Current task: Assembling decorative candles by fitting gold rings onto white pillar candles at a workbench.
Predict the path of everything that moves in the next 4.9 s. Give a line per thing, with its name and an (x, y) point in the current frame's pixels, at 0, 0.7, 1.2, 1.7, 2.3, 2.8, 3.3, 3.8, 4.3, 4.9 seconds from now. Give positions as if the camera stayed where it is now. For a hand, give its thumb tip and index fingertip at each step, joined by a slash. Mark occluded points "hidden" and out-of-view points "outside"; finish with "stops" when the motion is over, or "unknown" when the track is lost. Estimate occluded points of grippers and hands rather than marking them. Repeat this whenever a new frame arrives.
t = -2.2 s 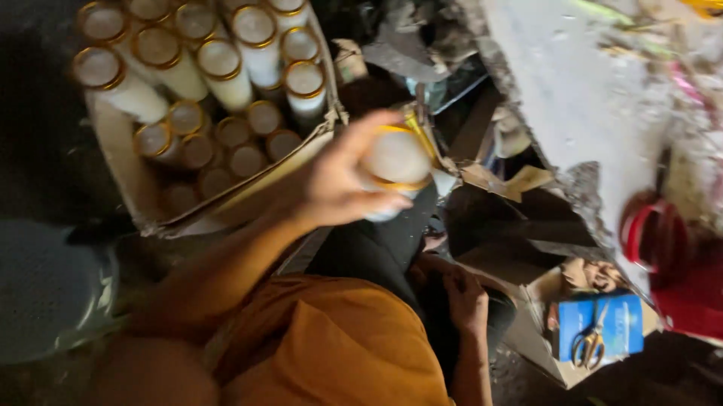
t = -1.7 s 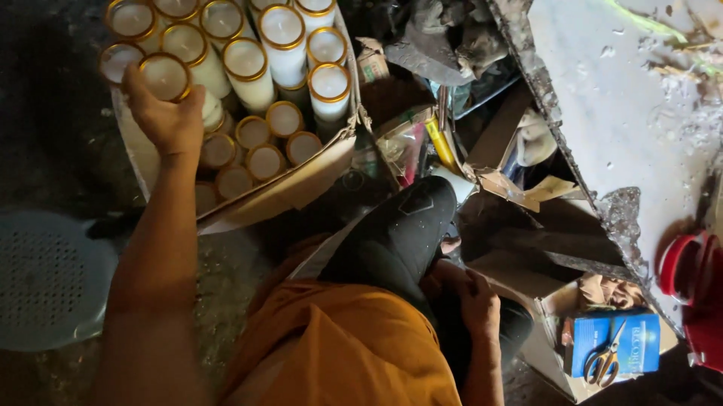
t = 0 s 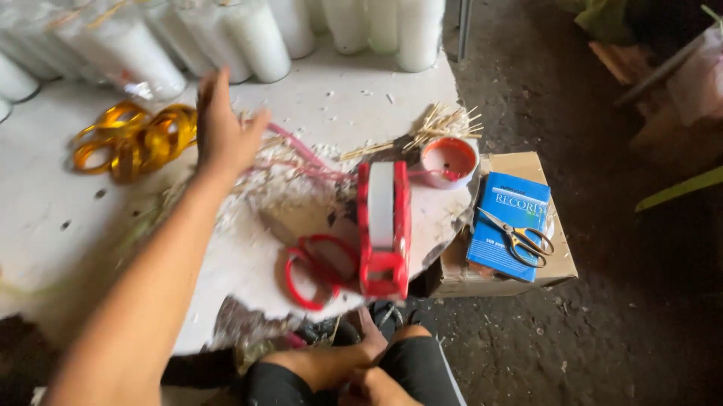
white glass candle: (258, 39) (198, 141) (131, 256) (108, 349) (191, 279) (169, 293) (168, 290) (167, 285) (184, 273) (184, 273)
red-handled scissors: (311, 262) (311, 262) (311, 262) (299, 265) (250, 295) (243, 281) (250, 266) (314, 282) (308, 248) (308, 248)
wooden wick-holder stick: hidden hidden (89, 192) (122, 285) (197, 237) hidden hidden hidden hidden hidden

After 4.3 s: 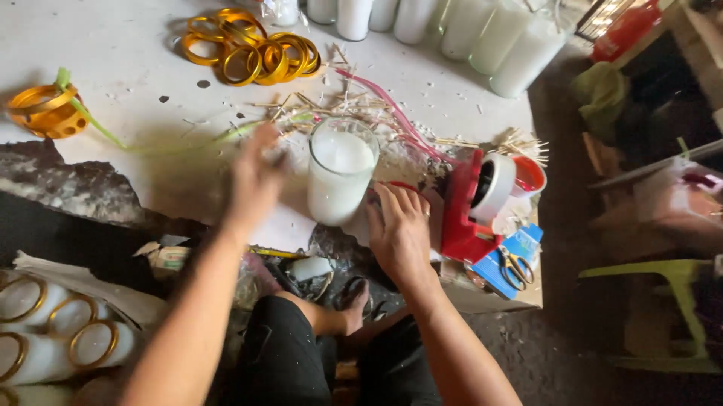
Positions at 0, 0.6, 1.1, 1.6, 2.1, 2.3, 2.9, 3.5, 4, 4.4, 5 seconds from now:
white glass candle: (340, 171) (340, 171) (340, 171) (334, 169) (283, 222) (292, 220) (268, 236) (263, 236) (280, 249) (286, 243) (289, 253)
gold ring: (239, 64) (225, 67) (347, 305) (377, 329) (370, 299) (360, 268) (351, 188) (354, 181) (277, 242) (367, 163) (368, 163)
left hand: (280, 144)/(275, 129) (230, 103)/(228, 104) (343, 337)/(345, 318) (351, 215)/(300, 163) (284, 269)/(255, 200) (287, 267)/(257, 202) (272, 283)/(213, 241) (282, 290)/(208, 249) (297, 286)/(232, 245) (302, 290)/(236, 256) (287, 291)/(254, 268)
right hand: (367, 208)/(377, 185) (372, 208)/(377, 187) (357, 313)/(350, 298) (393, 331)/(387, 321) (394, 299)/(400, 269) (374, 272)/(393, 230) (334, 211)/(371, 175) (356, 196)/(395, 165) (332, 220)/(344, 219) (372, 178)/(409, 141) (360, 180)/(388, 139)

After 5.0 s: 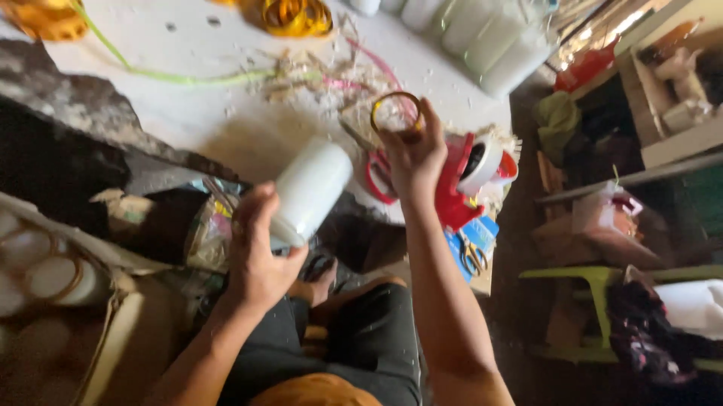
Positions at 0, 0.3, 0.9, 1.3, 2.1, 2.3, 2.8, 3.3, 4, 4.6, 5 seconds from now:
white glass candle: (308, 189) (325, 199) (339, 157) (365, 150) (288, 195) (293, 201) (300, 197) (302, 216) (292, 218) (291, 225) (295, 236)
gold ring: (396, 115) (397, 108) (421, 105) (389, 124) (284, 206) (375, 149) (388, 139) (311, 222) (341, 140) (339, 160) (387, 132)
left hand: (297, 228)/(278, 197) (302, 231)/(309, 213) (350, 189)/(308, 102) (372, 185)/(337, 95) (296, 247)/(236, 200) (308, 251)/(253, 210) (301, 248)/(265, 214) (275, 244)/(303, 233) (270, 239)/(299, 225) (245, 232)/(301, 217) (267, 244)/(298, 221)
right hand: (379, 135)/(412, 99) (378, 134)/(400, 89) (394, 154)/(442, 114) (410, 132)/(431, 96) (313, 213)/(323, 189) (358, 172)/(390, 135) (359, 172)/(386, 146) (332, 227)/(347, 173) (352, 157)/(384, 111) (342, 193)/(347, 179) (377, 156)/(408, 111)

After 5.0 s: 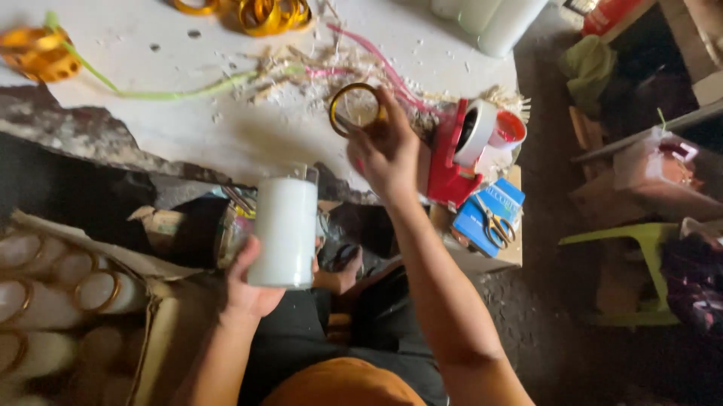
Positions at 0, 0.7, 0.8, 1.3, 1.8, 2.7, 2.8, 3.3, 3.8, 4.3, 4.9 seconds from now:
white glass candle: (285, 226) (323, 130) (318, 136) (318, 135) (330, 130) stops
gold ring: (357, 111) (357, 93) (333, 95) (324, 99) (336, 98) stops
strip of clear tape: hidden hidden hidden hidden hidden hidden hidden hidden hidden (448, 269) (452, 227)
left hand: (257, 236)/(287, 212) (348, 151)/(291, 69) (347, 138)/(291, 57) (329, 139)/(311, 62) (330, 146)/(302, 54) (332, 135)/(310, 69) (332, 133)/(313, 67) (312, 148)/(269, 84) (458, 182)/(472, 206) (460, 184)/(469, 197) (413, 189)/(423, 187)
right hand: (354, 136)/(376, 85) (372, 74)/(367, 63) (350, 77)/(343, 65) (340, 81)/(333, 67) (366, 122)/(374, 71) (366, 115)/(370, 79) (365, 116)/(369, 82) (467, 148)/(478, 120) (480, 169)/(511, 146) (439, 334)/(467, 341) (481, 271)/(493, 258)

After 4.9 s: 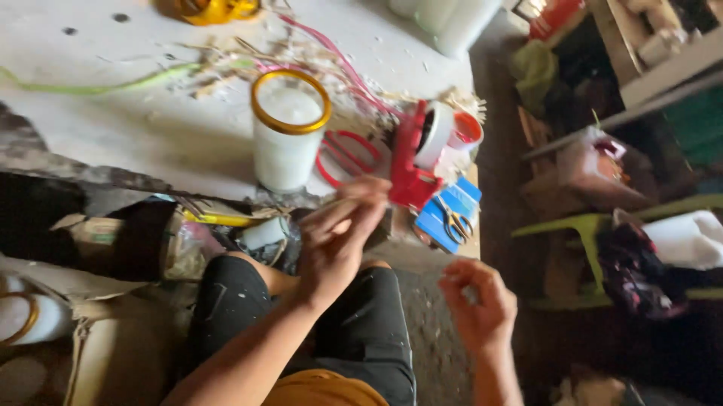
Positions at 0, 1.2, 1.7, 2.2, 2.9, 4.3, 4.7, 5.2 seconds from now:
white glass candle: (288, 133) (300, 122) (300, 127) (280, 145) (278, 154) (283, 124) stops
gold ring: (290, 101) (297, 101) (301, 107) (282, 122) (279, 128) (285, 99) (285, 92) (289, 94)
strip of clear tape: (416, 239) (363, 177) (352, 118) (314, 146) (321, 131) hidden hidden hidden
left hand: (376, 204)/(385, 202) (339, 145)/(256, 63) (329, 147)/(273, 69) (324, 169)/(263, 69) (290, 182)/(290, 84) (319, 142)/(268, 66) (307, 147)/(268, 58) (314, 132)/(286, 58)
right hand: (445, 279)/(457, 266) (378, 194)/(383, 174) (367, 105)/(375, 103) (323, 153)/(319, 133) (316, 135)/(324, 104) (319, 85)/(312, 69) (333, 94)/(326, 88) (324, 85)/(323, 62)

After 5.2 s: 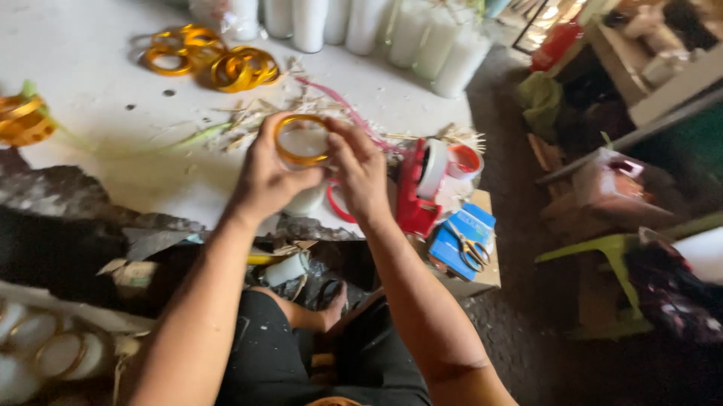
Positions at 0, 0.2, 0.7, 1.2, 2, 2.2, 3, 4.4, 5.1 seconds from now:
strip of clear tape: hidden hidden hidden (414, 308) (333, 185) (336, 179) (329, 244) (336, 153) hidden
left hand: (326, 170)/(300, 112) (321, 179)/(279, 120) (420, 214)/(436, 224) (430, 212)/(435, 222) (263, 161)/(256, 157) (260, 142)/(261, 138) (346, 167)/(279, 128) (326, 174)/(292, 118) (310, 200)/(284, 153)
right hand: (332, 131)/(330, 113) (388, 173)/(395, 148) (438, 194)/(459, 170) (416, 359)/(433, 355) (411, 203)/(418, 189) (408, 197)/(412, 183) (343, 267)/(342, 266) (325, 151)/(347, 130) (379, 49)/(360, 88)

